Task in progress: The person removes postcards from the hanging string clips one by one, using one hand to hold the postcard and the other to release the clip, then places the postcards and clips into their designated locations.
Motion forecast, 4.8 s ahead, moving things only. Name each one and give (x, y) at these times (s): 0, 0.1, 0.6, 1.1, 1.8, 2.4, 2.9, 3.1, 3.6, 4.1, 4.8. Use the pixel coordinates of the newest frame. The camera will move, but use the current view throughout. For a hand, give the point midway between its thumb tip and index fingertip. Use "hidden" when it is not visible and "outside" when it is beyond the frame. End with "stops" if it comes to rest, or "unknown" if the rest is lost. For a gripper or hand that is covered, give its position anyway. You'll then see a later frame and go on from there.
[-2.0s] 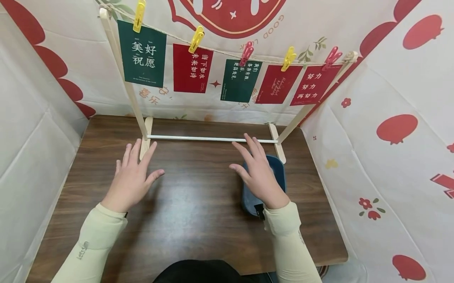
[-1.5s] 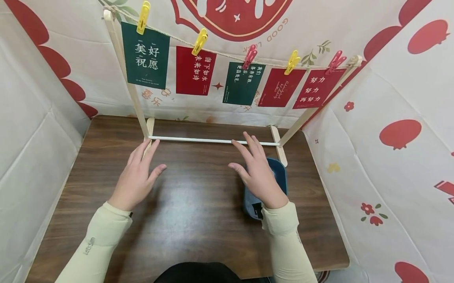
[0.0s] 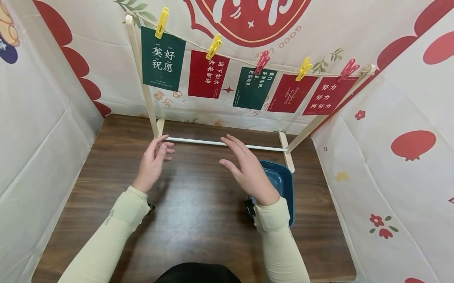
left hand: (174, 139) (173, 139) (169, 133) (170, 129) (170, 119) (170, 111) (169, 106) (169, 105) (167, 101) (166, 99) (167, 93)
right hand: (227, 149) (226, 149) (221, 145) (216, 142) (207, 132) (202, 124) (199, 119) (198, 117) (194, 109) (193, 101) (182, 85)

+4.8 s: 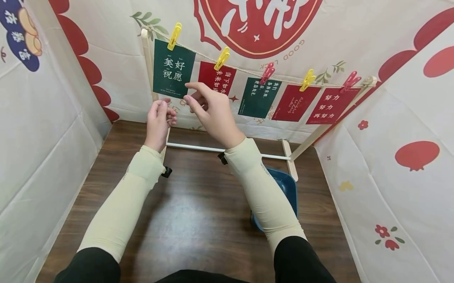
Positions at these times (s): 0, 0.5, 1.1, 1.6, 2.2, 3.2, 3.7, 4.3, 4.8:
green postcard with four large white characters: (173, 70) (173, 70) (171, 72) (170, 73) (169, 74) (168, 78) (169, 82) (168, 87) (173, 101)
yellow clothespin: (175, 36) (175, 36) (175, 36) (175, 36) (175, 38) (177, 38) (185, 32) (190, 51) (200, 80)
left hand: (176, 100) (174, 96) (173, 100) (174, 101) (171, 102) (170, 107) (170, 110) (171, 116) (174, 130)
right hand: (192, 93) (189, 88) (189, 76) (194, 37) (186, 24) (188, 28) (197, 25) (192, 47) (200, 79)

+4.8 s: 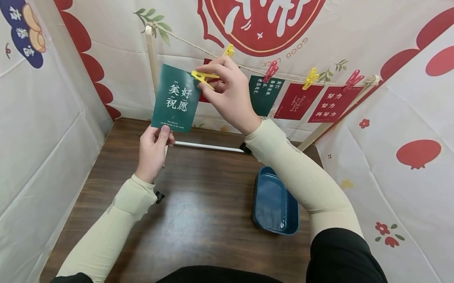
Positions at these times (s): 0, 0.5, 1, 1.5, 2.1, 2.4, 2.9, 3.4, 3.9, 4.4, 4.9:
green postcard with four large white characters: (177, 98) (182, 105) (191, 118) (199, 121) (206, 126) (207, 129) (212, 143) (212, 152) (206, 157) (207, 163) (206, 168)
yellow clothespin: (204, 78) (225, 88) (247, 97) (265, 101) (284, 108) (289, 111) (292, 120) (284, 133) (285, 144) (283, 154) (276, 167)
left hand: (177, 127) (182, 134) (189, 145) (197, 147) (204, 152) (204, 157) (209, 168) (208, 174) (205, 179) (206, 184) (205, 188)
right hand: (204, 77) (225, 87) (247, 96) (267, 99) (284, 106) (289, 109) (295, 119) (290, 137) (288, 149) (287, 158) (283, 172)

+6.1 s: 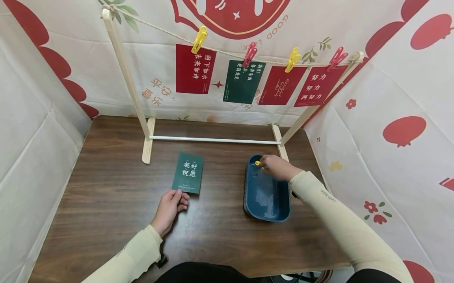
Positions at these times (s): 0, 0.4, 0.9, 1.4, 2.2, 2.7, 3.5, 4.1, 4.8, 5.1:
right hand: (267, 170) (267, 174) (267, 176) stops

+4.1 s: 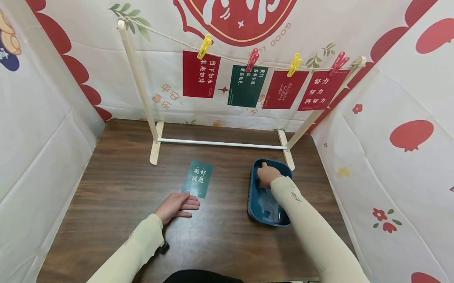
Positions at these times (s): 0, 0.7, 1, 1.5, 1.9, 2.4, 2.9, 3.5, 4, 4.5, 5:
red postcard with two lines of white characters: (201, 75) (201, 75) (201, 75) (201, 75) (201, 75) (201, 75) (201, 75) (201, 75) (201, 79) (203, 82) (204, 85)
left hand: (201, 196) (201, 197) (201, 197) (201, 195) (194, 173) (189, 149) (191, 108) (198, 95) (196, 97) (197, 99) (197, 103)
right hand: (269, 183) (268, 183) (270, 183) (270, 179) (261, 164) (252, 151) (240, 85) (215, 36) (209, 40) (215, 33) (218, 29)

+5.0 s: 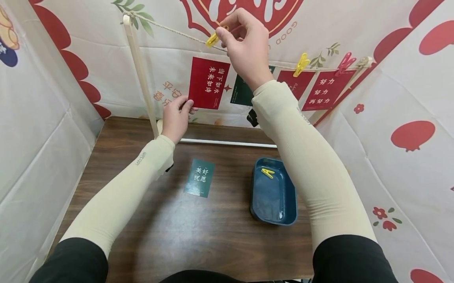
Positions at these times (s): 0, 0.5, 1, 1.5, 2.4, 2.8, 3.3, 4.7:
red postcard with two lines of white characters: (209, 83) (208, 86) (210, 90) (206, 100) (197, 132) (200, 138) (200, 155) (201, 175)
yellow clothespin: (216, 37) (226, 38) (232, 46) (244, 69) (264, 111) (270, 119) (270, 138) (264, 177)
left hand: (202, 101) (201, 103) (204, 108) (198, 118) (193, 151) (194, 156) (194, 167) (194, 185)
right hand: (227, 27) (229, 40) (235, 47) (247, 69) (270, 111) (276, 120) (277, 144) (272, 186)

